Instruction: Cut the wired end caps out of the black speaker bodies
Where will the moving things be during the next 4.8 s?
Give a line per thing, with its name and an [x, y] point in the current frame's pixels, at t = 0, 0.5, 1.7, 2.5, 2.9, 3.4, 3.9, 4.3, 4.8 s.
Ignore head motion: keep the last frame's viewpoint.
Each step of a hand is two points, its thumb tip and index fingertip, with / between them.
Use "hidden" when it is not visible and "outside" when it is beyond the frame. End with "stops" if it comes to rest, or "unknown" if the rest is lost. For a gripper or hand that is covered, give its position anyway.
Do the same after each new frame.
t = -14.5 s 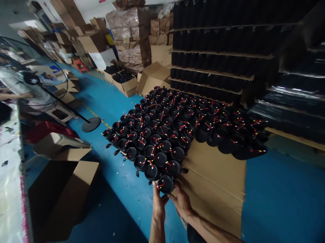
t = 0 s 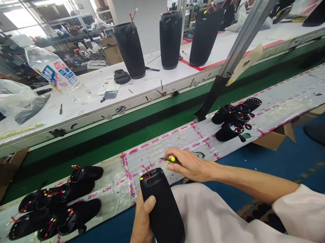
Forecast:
black speaker body with wires: [162, 206] [162, 211] [162, 214] [163, 215] [164, 214] [165, 212] [164, 215] [159, 211] [158, 209]
yellow and black utility knife: [172, 160] [168, 183] [169, 189] [169, 189] [170, 189] [172, 187] [170, 176] [165, 191] [166, 193]
left hand: [153, 191]/[152, 176] [157, 192]/[145, 176] [157, 198]/[141, 185] [158, 196]/[140, 186] [160, 196]/[141, 185] [160, 192]/[142, 182] [150, 193]/[143, 180] [150, 193]/[131, 187] [153, 191]/[132, 187]
right hand: [166, 169]/[164, 161] [167, 189]/[171, 180] [172, 183]/[176, 183] [169, 188]/[173, 181] [171, 186]/[173, 180] [172, 188]/[173, 180] [166, 185]/[169, 176] [166, 196]/[170, 191] [170, 192]/[171, 191]

